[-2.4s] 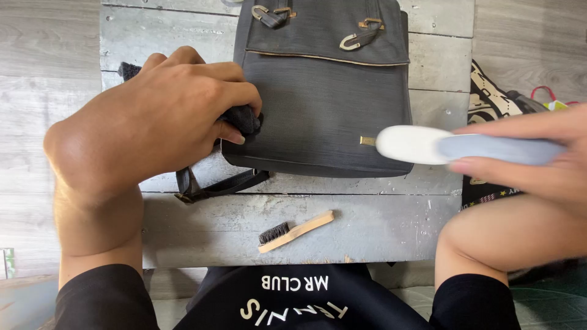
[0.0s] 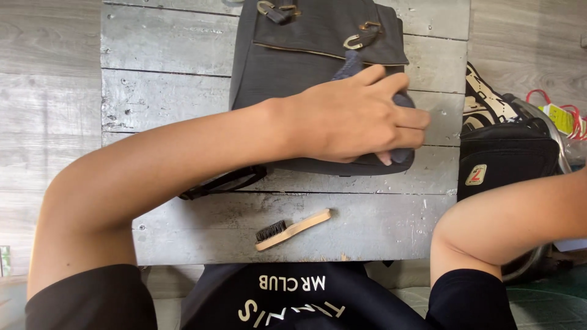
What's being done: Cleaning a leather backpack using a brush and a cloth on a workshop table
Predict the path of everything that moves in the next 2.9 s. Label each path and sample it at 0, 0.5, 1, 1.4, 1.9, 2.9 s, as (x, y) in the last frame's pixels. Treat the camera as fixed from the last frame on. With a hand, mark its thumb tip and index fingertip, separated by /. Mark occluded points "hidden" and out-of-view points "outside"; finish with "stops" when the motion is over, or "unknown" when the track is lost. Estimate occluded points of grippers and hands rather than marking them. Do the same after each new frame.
white brush with blue-gray handle: hidden hidden (472, 120) (357, 72) (335, 67) (317, 73)
dark gray cloth: (381, 108) (331, 89) (317, 93) (284, 92) (261, 108) (253, 122)
left hand: (396, 154)/(407, 141) (362, 137)/(370, 131) (331, 142)/(347, 129) (309, 108)/(308, 83) (263, 132)/(264, 118) (245, 144)/(253, 118)

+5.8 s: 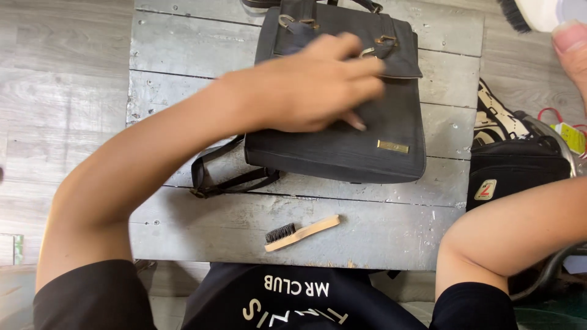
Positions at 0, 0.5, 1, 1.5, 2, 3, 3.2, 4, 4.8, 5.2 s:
white brush with blue-gray handle: hidden (531, 26) (415, 114) (372, 101) (376, 114) (391, 95) (399, 84) (395, 83) (398, 83) (398, 94)
dark gray cloth: (312, 50) (293, 47) (219, 98) (249, 105) (254, 106) (260, 97) (269, 37) (309, 102) (285, 76) (264, 101)
left hand: (363, 122)/(352, 100) (343, 116)/(339, 103) (242, 105)/(236, 104) (257, 118)/(245, 111) (257, 116)/(240, 107) (276, 113)/(262, 93) (337, 101)/(334, 75) (326, 166)/(338, 150) (331, 127)/(319, 116) (269, 116)/(253, 99)

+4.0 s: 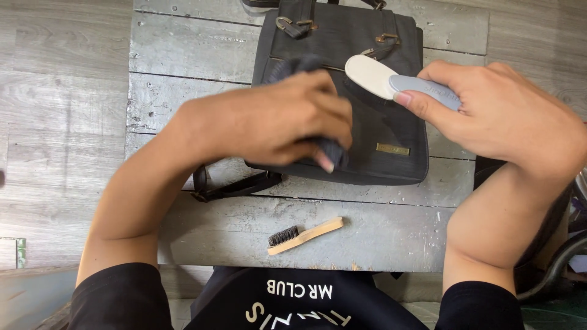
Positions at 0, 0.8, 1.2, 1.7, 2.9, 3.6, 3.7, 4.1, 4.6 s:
dark gray leather backpack: (341, 93) (341, 93) (341, 93) (341, 93) (343, 117) stops
white brush with blue-gray handle: (401, 84) (404, 84) (404, 96) (458, 33) (398, 44) (370, 58) (374, 40) (372, 58) (371, 47)
dark gray cloth: (312, 105) (287, 79) (266, 105) (217, 102) (220, 117) (223, 90) stops
left hand: (330, 172)/(342, 155) (335, 131)/(322, 120) (271, 119)/(254, 103) (254, 66)/(225, 70) (284, 75)/(253, 81) (288, 24)/(242, 45) (289, 30)/(241, 51) (292, 24)/(242, 44) (293, 24)/(246, 47)
right hand: (405, 98)/(432, 113) (407, 97)/(420, 104) (409, 109)/(419, 112) (454, 54)/(499, 74) (397, 76)/(433, 63) (374, 67)/(365, 51) (377, 50)/(374, 28) (377, 70)/(365, 45) (375, 60)/(367, 39)

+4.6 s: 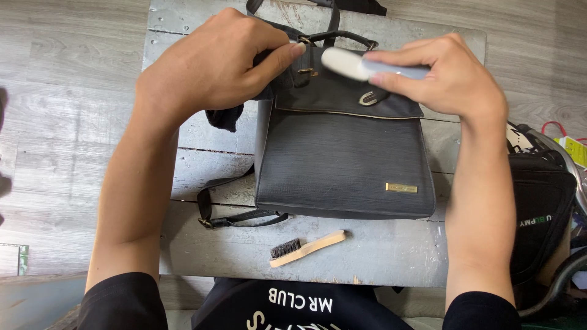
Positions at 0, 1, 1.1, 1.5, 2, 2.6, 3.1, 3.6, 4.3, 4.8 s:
white brush with blue-gray handle: (371, 68) (376, 90) (405, 62) (431, 23) (427, 23) (425, 23) (437, 23) (433, 27) (435, 29) (425, 32)
dark gray cloth: (234, 107) (286, 69) (297, 51) (324, 101) (306, 100) (318, 70) (330, 77) (331, 77) (284, 88) (292, 96)
left hand: (299, 48)/(255, 68) (294, 62)/(302, 35) (308, 45)/(314, 20) (352, 120)/(360, 104) (332, 116)/(342, 105) (343, 70)/(351, 57) (346, 87)/(354, 81) (336, 92)/(354, 84) (280, 102)/(280, 100) (295, 106)/(297, 94)
right hand: (375, 80)/(368, 60) (384, 104)/(368, 79) (409, 71)/(402, 47) (432, 37)/(437, 8) (426, 38)/(429, 11) (424, 40)/(428, 12) (436, 35)/(442, 7) (433, 37)/(440, 16) (435, 40)/(441, 13) (425, 43)/(429, 16)

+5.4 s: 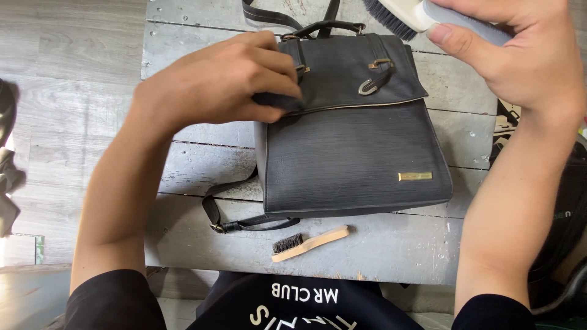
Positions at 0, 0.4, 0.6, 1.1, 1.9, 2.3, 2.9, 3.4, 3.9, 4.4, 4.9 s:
dark gray leather backpack: (350, 125) (348, 123) (353, 124) (353, 123) (355, 125) (344, 115) (341, 108) (350, 95) stops
white brush with blue-gray handle: (434, 16) (439, 14) (436, 14) (444, 18) (401, 69) (399, 65) (385, 67) (389, 51) (393, 46) (395, 34) (403, 30)
dark gray cloth: (275, 101) (262, 111) (267, 108) (239, 121) (207, 58) (200, 28) (263, 65) (189, 12) (190, 7) (242, 74) (239, 80)
left hand: (285, 119)/(294, 100) (272, 130)/(260, 121) (277, 122)/(269, 112) (252, 138)/(253, 128) (278, 98)/(264, 104) (278, 61)/(258, 74) (281, 71)/(279, 56) (289, 54)/(271, 40) (289, 40)/(276, 39) (291, 33)/(283, 39) (289, 34)/(282, 41)
right hand: (436, 27)/outside (439, 26)/outside (438, 27)/outside (444, 24)/(458, 15) (412, 105)/(449, 89) (409, 95)/(451, 85) (415, 93)/(427, 78) (428, 63)/(438, 52) (447, 56)/(432, 49) (448, 54)/(432, 46) (414, 48)/(439, 48)

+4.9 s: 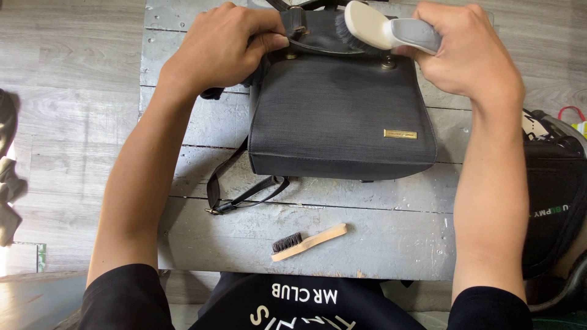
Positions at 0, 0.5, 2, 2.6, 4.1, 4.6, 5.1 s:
white brush with blue-gray handle: (391, 31) (399, 47) (384, 60) (379, 65) (375, 104) (362, 97) (363, 103)
dark gray cloth: (234, 82) (235, 85) (191, 29) (194, 30) (252, 41) (261, 46) (265, 48)
left hand: (281, 38)/(274, 44) (278, 42)/(273, 49) (306, 101)/(294, 55) (308, 97)/(301, 48) (282, 13)/(272, 30) (287, 23)/(268, 49) (292, 29)/(277, 47)
right hand: (402, 48)/(426, 47) (408, 67)/(448, 64) (433, 63)/(435, 66) (413, 77)/(427, 78) (386, 135)/(371, 88) (372, 107)/(352, 82) (373, 115)/(354, 89)

